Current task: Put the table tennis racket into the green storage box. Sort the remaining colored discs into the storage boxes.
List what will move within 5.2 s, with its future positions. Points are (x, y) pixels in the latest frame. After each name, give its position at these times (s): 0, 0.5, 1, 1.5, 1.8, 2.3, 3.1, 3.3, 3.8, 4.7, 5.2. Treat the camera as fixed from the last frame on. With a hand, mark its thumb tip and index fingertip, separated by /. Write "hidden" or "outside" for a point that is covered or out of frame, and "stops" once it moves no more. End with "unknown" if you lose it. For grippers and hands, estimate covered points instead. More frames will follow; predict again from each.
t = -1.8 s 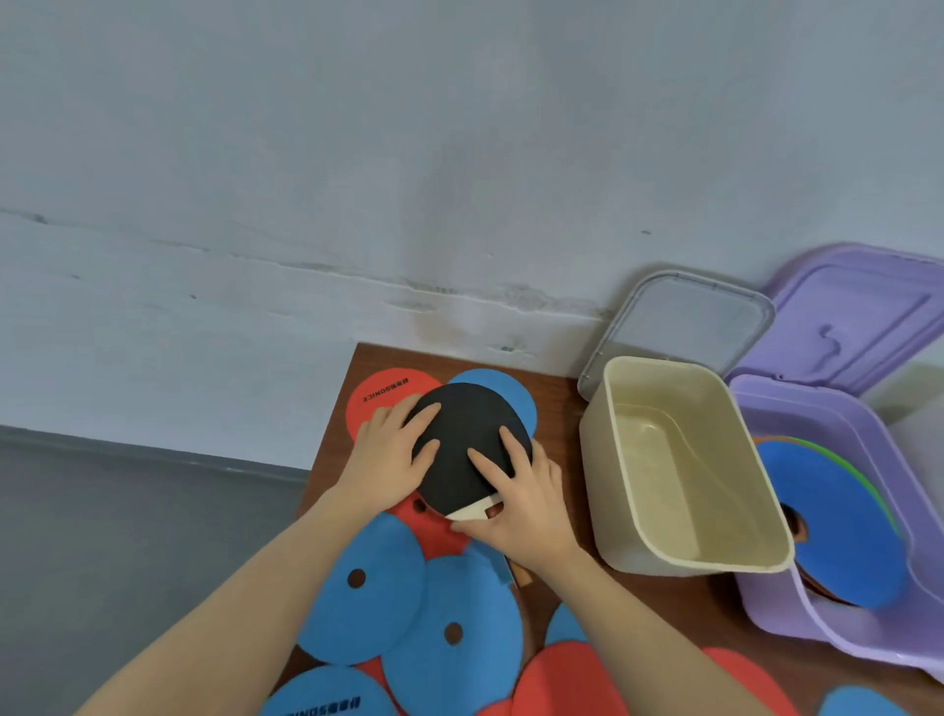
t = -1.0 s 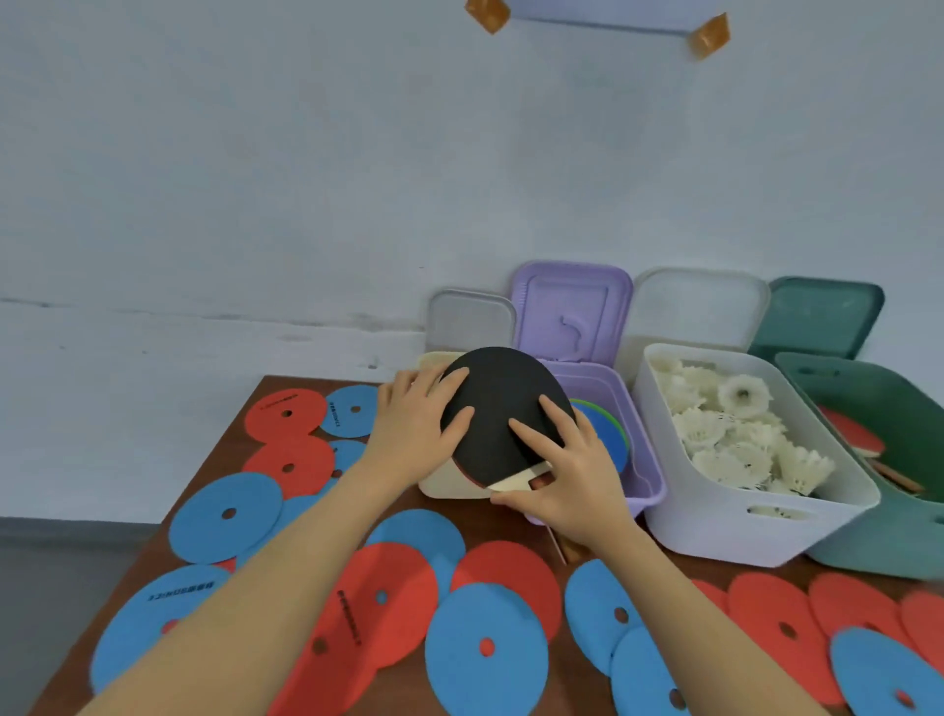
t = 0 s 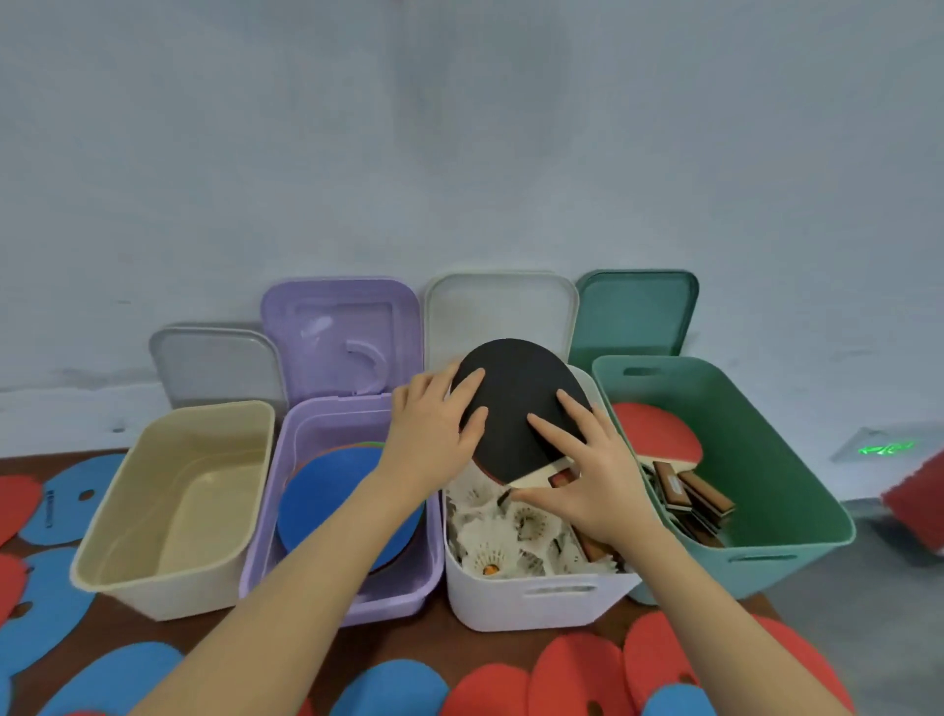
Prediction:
black table tennis racket: (519, 410) (665, 399) (669, 429) stops
plain blue disc: (679, 703) (679, 703) (679, 703) (679, 703) (679, 703) outside (772, 684) (773, 677) (784, 693) (706, 699) outside
plain red disc: (659, 652) (659, 652) (659, 652) (659, 652) (659, 652) (659, 652) (659, 652) (659, 652) (659, 652) (679, 625) (649, 642)
left hand: (485, 409)/(478, 377) (654, 405)/(640, 374) (656, 437)/(643, 410) (696, 522)/(668, 496) (700, 646)/(674, 606) outside/(642, 711) (754, 706)/(730, 631) (768, 707)/(720, 634) (778, 715)/(749, 649) outside/(669, 656) outside/(620, 692)
right hand: (510, 487)/(529, 416) (689, 455)/(683, 407) (682, 457)/(671, 430) (747, 523)/(722, 490) (771, 637)/(746, 589) outside/(711, 673) (804, 683)/(798, 630) (812, 681)/(812, 635) (826, 687)/(804, 630) (750, 707)/(737, 648) outside/(705, 663)

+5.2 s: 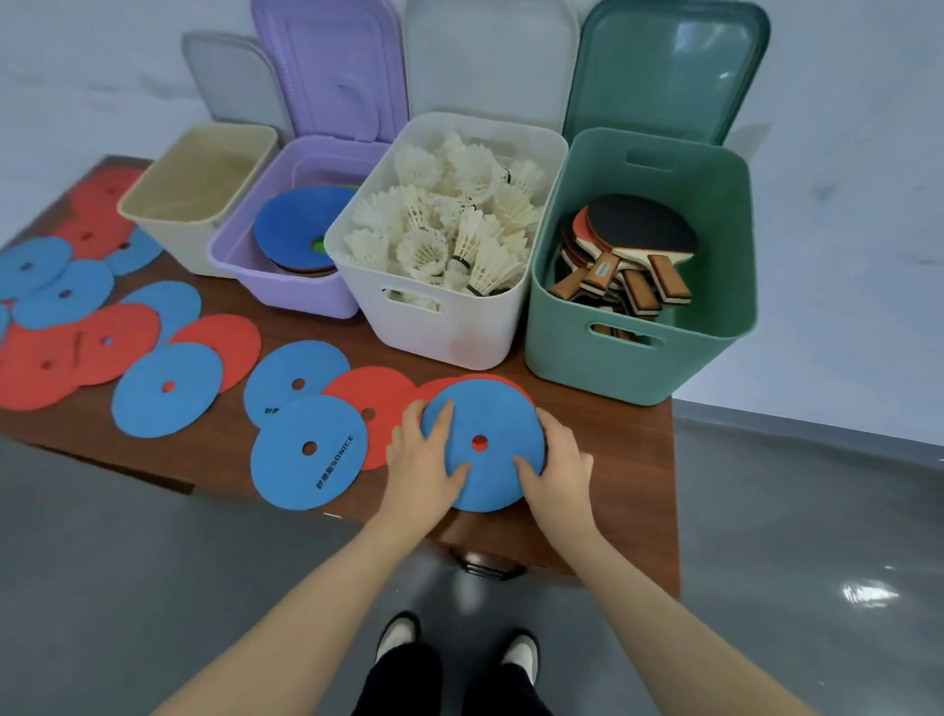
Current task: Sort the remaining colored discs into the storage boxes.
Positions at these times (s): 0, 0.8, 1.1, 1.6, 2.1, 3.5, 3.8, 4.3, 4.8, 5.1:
plain blue disc: (481, 444) (170, 316) (128, 196) (168, 153) (210, 199) (224, 211) stops
plain red disc: (490, 378) (131, 241) (80, 121) (138, 89) hidden hidden hidden hidden hidden hidden
blue disc with black lettering: (310, 450) (310, 450) (310, 450) hidden hidden (315, 451) (316, 451) (389, 421) (445, 431) (413, 422)
plain red disc: (432, 391) (432, 391) (432, 391) (432, 391) (432, 391) (432, 391) (432, 391) (432, 391) (485, 404) (460, 400)
plain red disc: (369, 410) (369, 410) (369, 410) (369, 410) (369, 410) (369, 410) (369, 410) (369, 410) (361, 413) (342, 390)
left hand: (467, 458)/(443, 396) (163, 337)/(131, 275) (129, 217)/(94, 159) (160, 162)/(142, 119) (191, 185)/(198, 153) (268, 455)/(276, 398) (269, 454)/(277, 399) (328, 405)/(352, 366) (359, 420)/(344, 379) (356, 416)/(342, 372)
right hand: (520, 457)/(531, 409) (213, 322)/(221, 270) (163, 201)/(184, 152) (202, 152)/(205, 115) (221, 181)/(234, 160) (323, 453)/(365, 411) (327, 449)/(357, 409) (409, 422)/(443, 392) (452, 443)/(490, 425) (429, 431)/(486, 408)

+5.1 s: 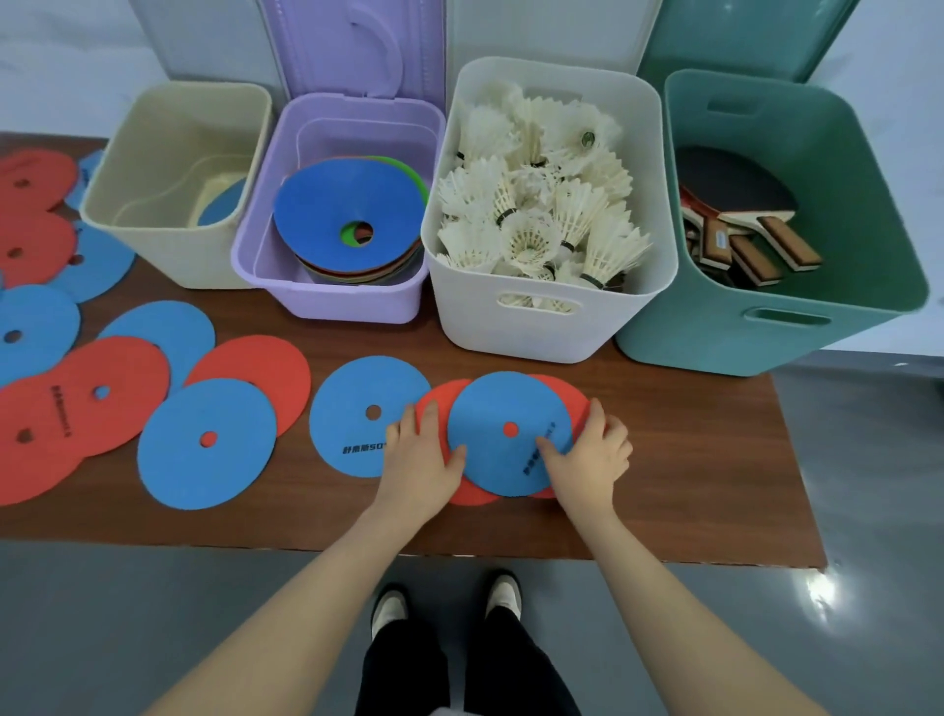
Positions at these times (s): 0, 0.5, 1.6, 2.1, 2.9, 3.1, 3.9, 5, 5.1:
blue disc with black lettering: (510, 431) (469, 445) (332, 369) (194, 158) (223, 211) stops
plain blue disc: (208, 441) (208, 441) (208, 441) (208, 441) (208, 441) (208, 441) (224, 439) (259, 396) (257, 396)
plain red disc: (257, 372) (257, 372) (257, 372) (257, 372) (257, 372) (257, 372) (257, 372) (277, 340) (271, 341)
left hand: (464, 440)/(431, 391) (439, 446)/(431, 398) (300, 391)/(248, 329) (130, 146)/(72, 73) (143, 157)/(134, 109) (133, 197)/(132, 156) (203, 463)/(176, 404) (219, 418)/(217, 358) (218, 415)/(214, 355)
right hand: (539, 440)/(594, 405) (488, 446)/(523, 401) (358, 357)/(344, 289) (194, 117)/(171, 43) (221, 161)/(226, 134) (224, 200)/(231, 181) (245, 451)/(280, 387) (288, 404)/(307, 359) (287, 404)/(304, 359)

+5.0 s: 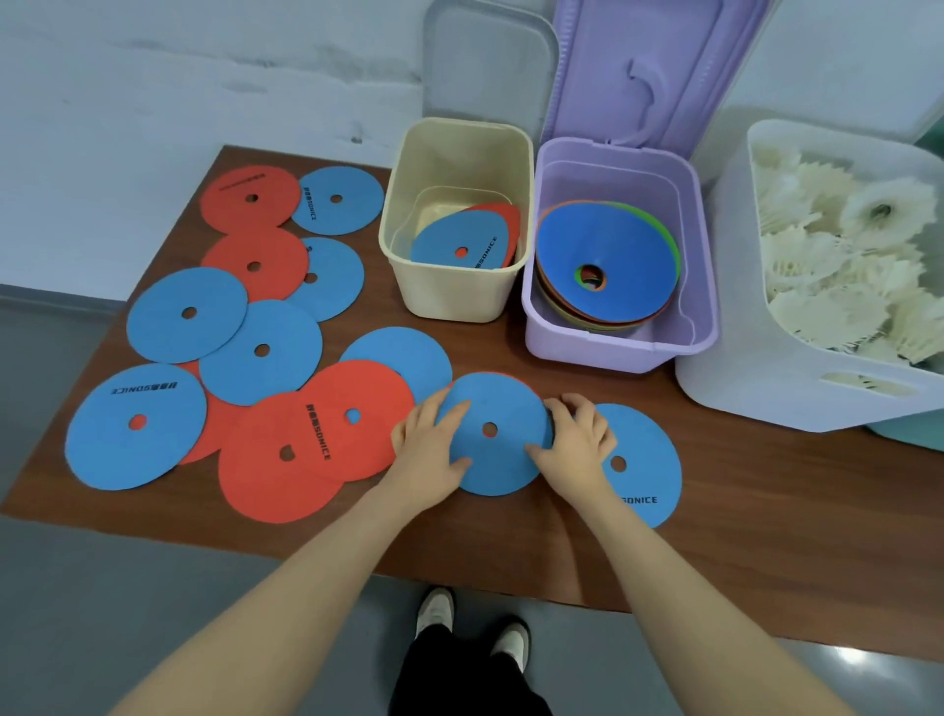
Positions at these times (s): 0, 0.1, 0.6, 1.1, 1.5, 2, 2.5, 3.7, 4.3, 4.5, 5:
plain blue disc: (490, 431) (489, 431) (486, 443) (607, 457) (607, 478) (595, 501) (565, 491) (455, 252) (454, 243) stops
plain red disc: (516, 378) (512, 378) (488, 378) (559, 399) (615, 416) (601, 435) hidden hidden hidden hidden hidden
blue disc with black lettering: (631, 464) (631, 464) (631, 464) (627, 434) (625, 412) (601, 428) (571, 417) hidden hidden hidden hidden
left hand: (470, 453)/(468, 392) (472, 451)/(468, 389) (476, 439)/(469, 377) (583, 449)/(593, 385) (585, 482)/(587, 415) (577, 507)/(568, 445) (544, 489)/(525, 427) (432, 200)/(429, 160) (375, 282)/(375, 240) (332, 362)/(327, 340) (283, 456)/(253, 400)
right hand: (529, 444)/(544, 400) (530, 444)/(544, 400) (535, 453)/(534, 407) (666, 469)/(669, 425) (646, 485)/(677, 453) (637, 501)/(654, 457) (610, 490)/(626, 434) (507, 210)/(515, 194) (463, 284)/(468, 259) (421, 339)/(427, 324) (351, 434)/(410, 379)

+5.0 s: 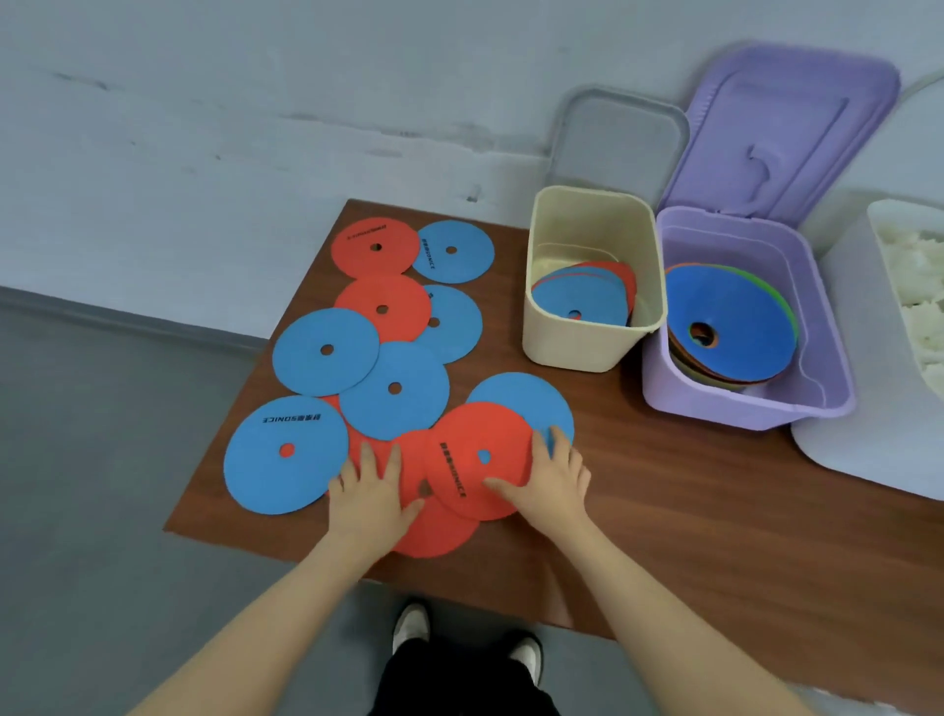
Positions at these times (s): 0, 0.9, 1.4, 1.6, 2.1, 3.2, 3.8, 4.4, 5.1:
red disc with black lettering: (482, 458) (442, 480) (427, 499) (426, 502) (426, 501) (521, 433) (510, 462) (507, 484) (589, 268)
plain red disc: (425, 502) (435, 549) hidden hidden hidden hidden hidden hidden hidden
plain blue disc: (525, 406) (525, 406) (525, 406) (525, 406) (525, 406) (525, 406) (510, 397) (507, 416) (596, 183)
left hand: (422, 492)/(393, 436) (416, 497)/(393, 445) (410, 513)/(390, 455) (410, 514)/(391, 450) (387, 486)/(398, 438) (492, 401)/(492, 363) (482, 439)/(479, 387) (473, 464)/(481, 404) (557, 240)/(563, 181)
right hand: (487, 475)/(536, 424) (448, 504)/(495, 445) (438, 505)/(478, 459) (437, 509)/(477, 463) (430, 500)/(479, 449) (554, 415)/(573, 393) (539, 443)/(543, 408) (527, 468)/(538, 429) (627, 239)/(642, 199)

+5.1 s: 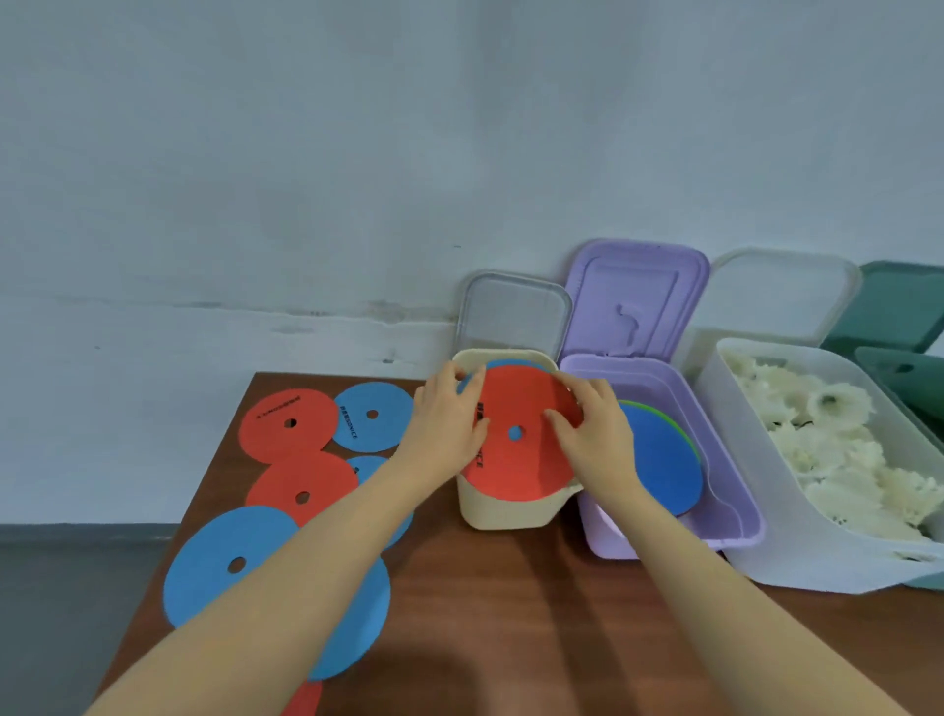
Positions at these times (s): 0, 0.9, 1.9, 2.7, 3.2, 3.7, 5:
red disc with black lettering: (516, 433) (501, 451) stops
blue disc with black lettering: outside outside outside (237, 567) (267, 580) (319, 602) outside
plain red disc: (305, 698) (305, 698) (305, 698) (305, 698) (305, 698) (305, 698) (279, 631)
left hand: (483, 417)/(479, 363) (405, 434)/(400, 401) outside/(143, 660) (225, 548)/(198, 502) (253, 569)/(234, 527) (291, 605)/(284, 547) (200, 712)/(208, 636)
right hand: (547, 412)/(552, 375) (475, 423)/(465, 408) outside/(262, 645) (306, 557)/(324, 512) (367, 579)/(403, 548) (351, 606)/(392, 562) (265, 715)/(313, 645)

